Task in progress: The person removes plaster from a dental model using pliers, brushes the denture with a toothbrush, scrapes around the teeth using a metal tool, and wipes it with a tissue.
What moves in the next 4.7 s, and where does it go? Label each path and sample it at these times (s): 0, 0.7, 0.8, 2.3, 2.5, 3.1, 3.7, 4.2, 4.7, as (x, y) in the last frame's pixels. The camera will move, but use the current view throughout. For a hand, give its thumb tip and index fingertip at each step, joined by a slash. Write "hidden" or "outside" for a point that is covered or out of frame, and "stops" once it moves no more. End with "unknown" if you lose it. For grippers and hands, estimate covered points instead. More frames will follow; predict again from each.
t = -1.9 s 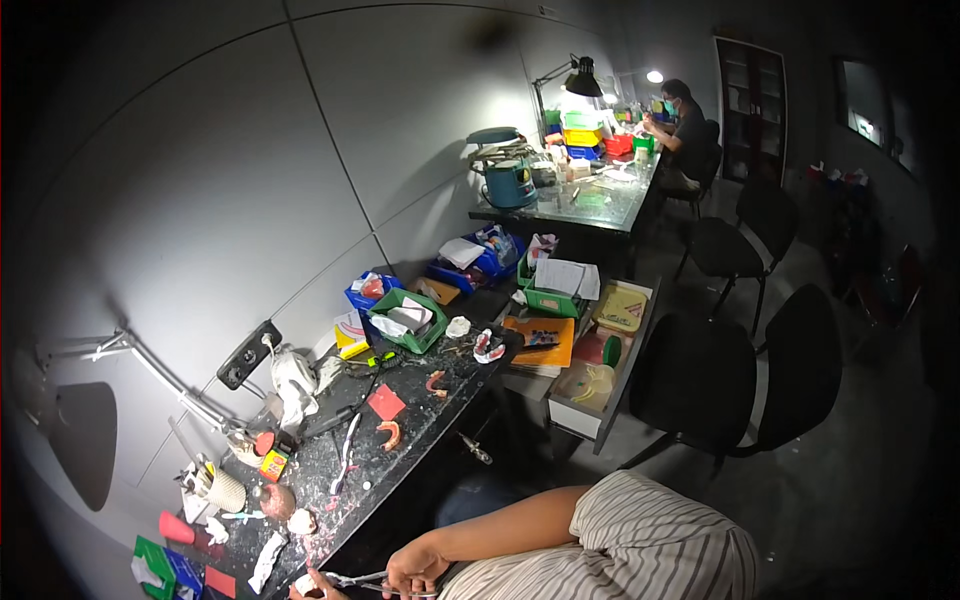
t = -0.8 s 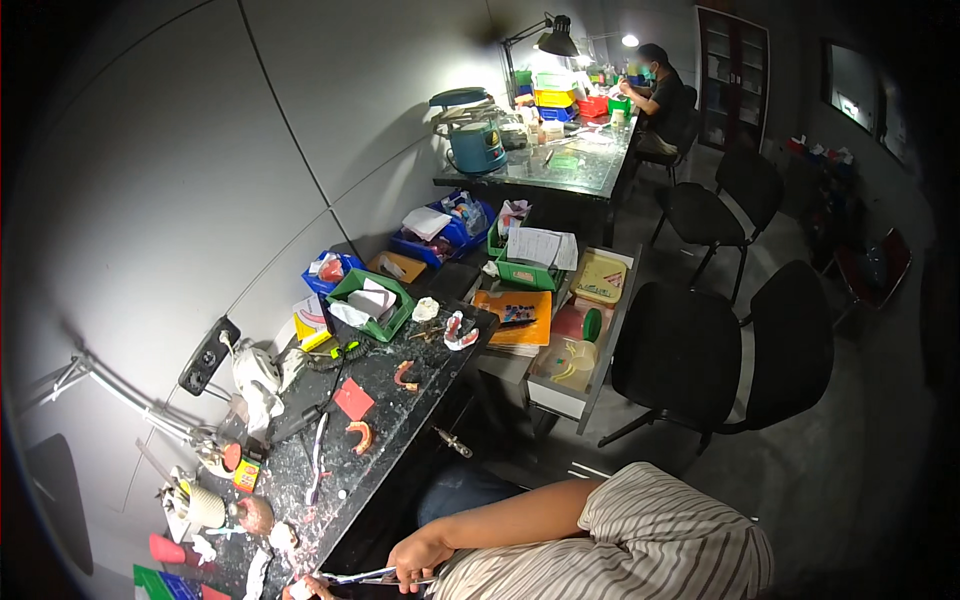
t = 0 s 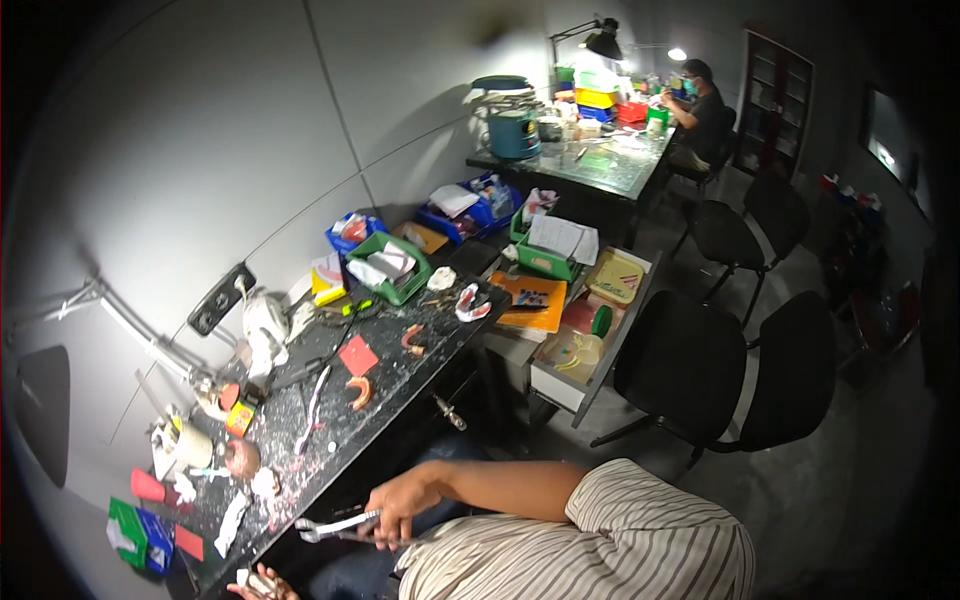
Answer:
metal plaster pliers: (342, 529) (331, 580) (329, 581) (329, 594) (329, 598) (320, 596) (277, 509) (305, 509) (316, 464)
plaster dental model on metal articulator: (259, 585) (260, 571) (261, 572) (262, 589) (265, 593) (262, 591) (283, 573) (304, 557) (312, 530)
left hand: (214, 559)/(232, 549) outside/(245, 566) outside/(245, 566) outside/(250, 588) outside/(252, 592) outside/(250, 591) (254, 592)/(265, 564) (272, 562)/(294, 546) (267, 562)/(305, 543)
right hand: (385, 541)/(369, 541) (373, 583)/(348, 584) (371, 583)/(347, 584) outside outside outside/(376, 597) (321, 567)/(320, 553) (331, 553)/(343, 553) (334, 514)/(348, 518)

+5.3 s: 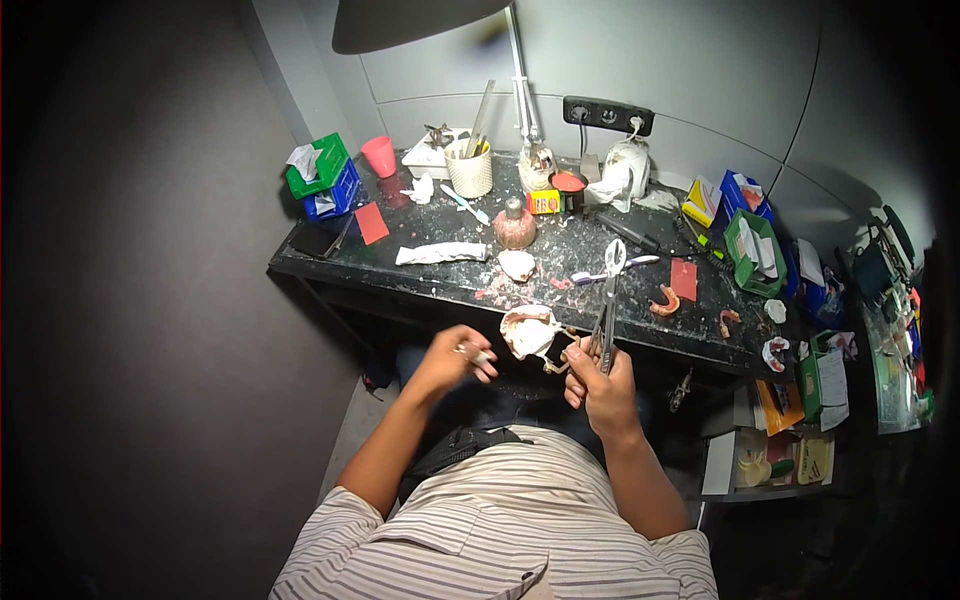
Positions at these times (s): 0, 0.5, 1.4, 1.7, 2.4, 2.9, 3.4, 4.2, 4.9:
metal plaster pliers: (607, 304) (612, 305) (543, 356) (479, 372) (825, 498) (835, 490) (508, 413) (525, 387) (515, 381)
plaster dental model on metal articulator: (533, 333) (543, 335) (507, 326) (490, 336) (486, 343) (475, 335) (452, 341) (469, 334) (465, 328)
small white plaster chunk: (483, 357) (437, 324) (365, 271) stops
left hand: (476, 325)/(482, 343) (395, 262)/(386, 245) (481, 328)/(493, 310) (483, 328)/(479, 316) (453, 307)/(502, 315) (436, 296)/(490, 313) (417, 293)/(457, 325) (434, 308)/(465, 314) (453, 309)/(455, 314)
right hand: (571, 347)/(576, 357) (572, 347)/(582, 357) (522, 370)/(529, 364) (501, 400)/(509, 393) (840, 500)/(845, 492) (833, 449)/(840, 450) (551, 442)/(544, 446) (561, 436)/(534, 394) (549, 422)/(521, 392)

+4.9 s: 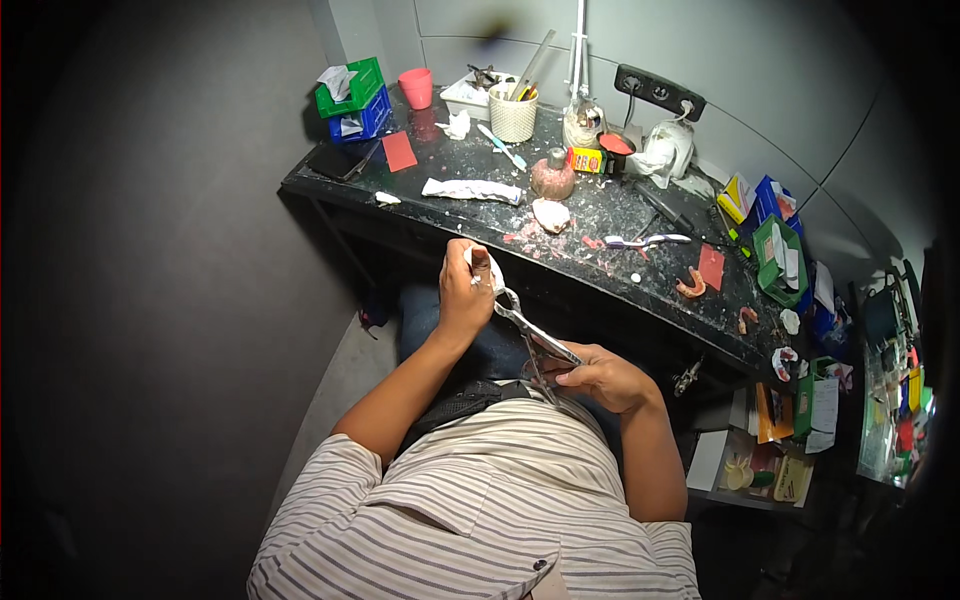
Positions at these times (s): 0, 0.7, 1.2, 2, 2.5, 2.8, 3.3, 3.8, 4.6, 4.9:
metal plaster pliers: (531, 333) (544, 343) (551, 343) (537, 324) (528, 324) (521, 321) (499, 326) (526, 293) (439, 196) (395, 152)
plaster dental model on metal articulator: (487, 270) (503, 282) (513, 280) (492, 256) (489, 264) (484, 264) (469, 273) (498, 312) (437, 219) (405, 162)
horseshoe-shaped plaster piece: hidden hidden hidden hidden hidden hidden hidden hidden (406, 278) (370, 278)
left hand: (481, 247)/(478, 255) (533, 306)/(493, 256) (538, 303)/(503, 257) (506, 244)/(486, 240) (474, 243)/(481, 243) (468, 245)/(469, 243) (453, 244)/(455, 254) (486, 273)/(506, 290) (394, 264)/(408, 262) (360, 261)/(369, 270)
right hand: (560, 381)/(534, 346) (585, 396)/(545, 365) (581, 396)/(552, 376) (557, 372)/(535, 365) (551, 360)/(538, 363) (535, 366)/(521, 364) (499, 370)/(508, 373) (502, 342)/(525, 339) (458, 241)/(466, 238) (433, 158)/(432, 150)

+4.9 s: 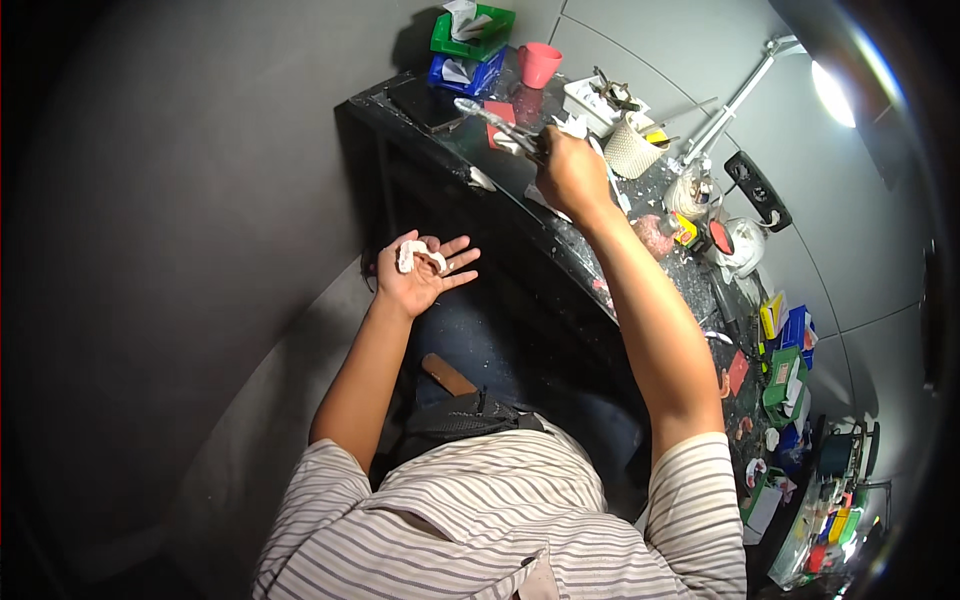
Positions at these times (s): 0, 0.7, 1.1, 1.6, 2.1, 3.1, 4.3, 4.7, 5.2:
metal plaster pliers: (507, 129) (675, 358) (747, 439) (743, 428) (745, 424) (753, 415) (751, 435) stops
horseshoe-shaped plaster piece: (420, 253) (412, 249) (463, 260) (479, 272) (546, 238) (558, 227) stops
pink partial denture: (745, 424) (745, 424) (745, 424) (745, 424) (745, 424) (751, 419) (671, 406) (608, 394) (579, 330)
purple and white toothbrush: (714, 336) (714, 336) (714, 336) (714, 336) (714, 336) (714, 336) (714, 336) (714, 336) (692, 331)
left hand: (415, 230)/(429, 248) (422, 240)/(421, 253) (458, 243)/(446, 259) (469, 247)/(461, 264) (552, 203)/(537, 216) (432, 190)/(447, 198) (425, 293)/(428, 289) (601, 393)/(602, 382) (566, 329)/(560, 347)
right hand: (547, 157)/(548, 147) (678, 396)/(694, 380) (735, 457)/(749, 453) (732, 443)/(748, 446) (735, 431)/(742, 432) (741, 436)/(752, 427) (676, 420)/(679, 403) (621, 406)/(616, 389) (712, 343)/(716, 328)

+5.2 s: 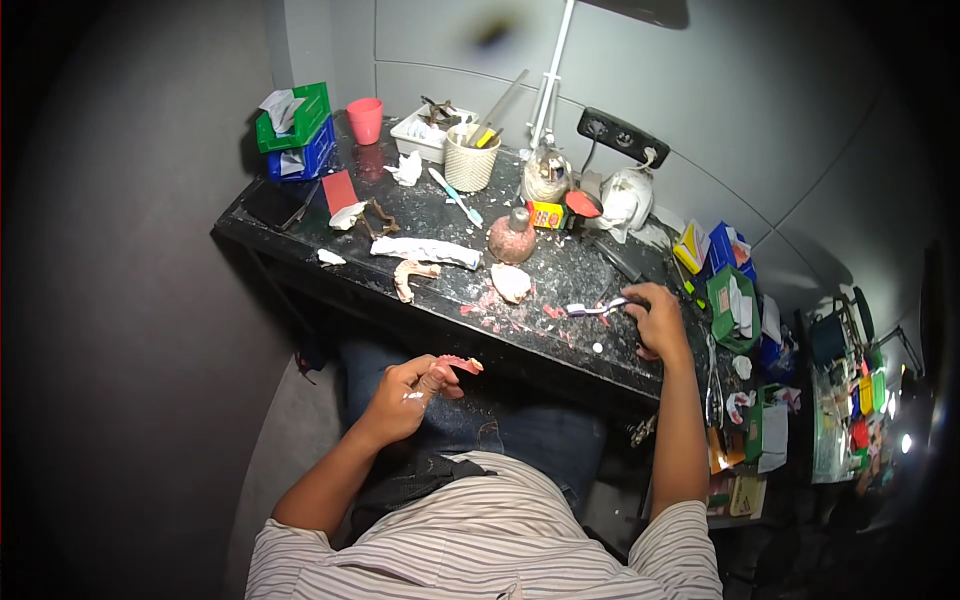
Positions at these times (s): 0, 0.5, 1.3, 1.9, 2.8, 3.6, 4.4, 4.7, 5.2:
pink partial denture: (459, 363) (390, 352) (363, 342) (394, 355) (417, 363) (420, 361) (428, 360) (433, 361) (496, 357)
purple and white toothbrush: (605, 307) (564, 212) (490, 82) (784, 220) (707, 323) (723, 292) (714, 375) (708, 374) (688, 370)
small bottle of yellow liquid: hidden hidden (494, 116) (729, 232) hidden hidden (652, 255) stops
left hand: (444, 367)/(455, 384) (374, 354)/(395, 369) (330, 350)/(353, 351) (379, 364)/(400, 378) (410, 374)/(423, 387) (412, 373)/(425, 386) (421, 369)/(432, 388) (427, 371)/(436, 391) (488, 368)/(487, 391)
right hand: (631, 310)/(629, 293) (598, 226)/(595, 215) (488, 116)/(492, 108) (745, 222)/(737, 217) (704, 349)/(706, 360) (714, 292)/(711, 316) (722, 389)/(719, 406) (715, 386)/(712, 407) (691, 398)/(684, 408)

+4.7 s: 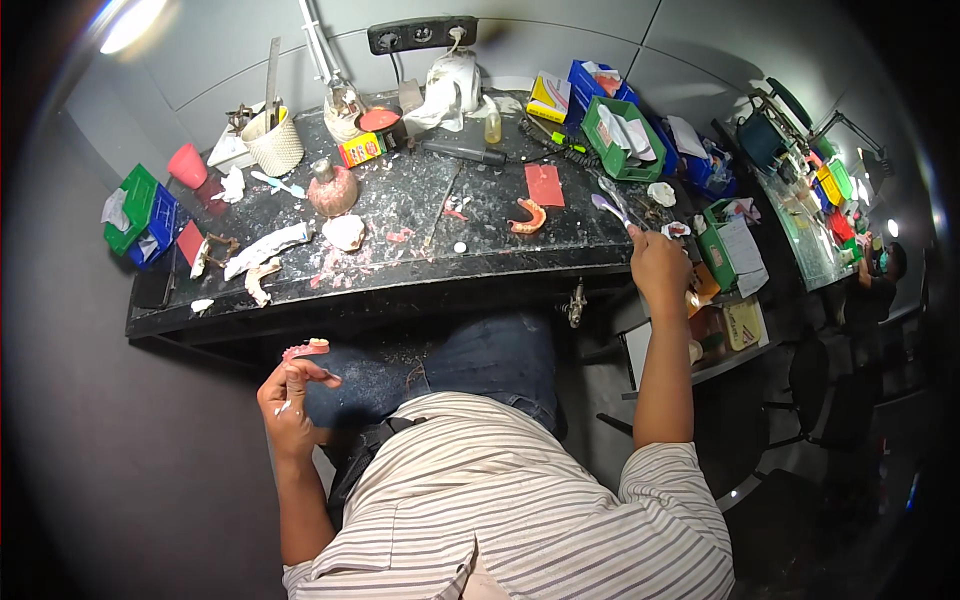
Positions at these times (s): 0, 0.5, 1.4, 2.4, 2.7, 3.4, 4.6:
pink partial denture: (306, 349) (349, 316) (348, 302) (351, 364) (351, 385) (382, 398) (399, 384)
purple and white toothbrush: (621, 216) (582, 224) (409, 307) (442, 318) (435, 364) (448, 376) (445, 403)
left hand: (292, 365)/(320, 376) (335, 334)/(354, 353) (344, 320)/(362, 336) (345, 356)/(340, 352) (353, 372)/(344, 362) (373, 389)/(336, 373) (371, 375)/(353, 373)
right hand: (634, 226)/(644, 249) (599, 253)/(600, 266) (435, 321)/(447, 327) (471, 332)/(481, 332) (471, 353)/(485, 349) (483, 351)/(509, 341) (479, 388)/(503, 374)

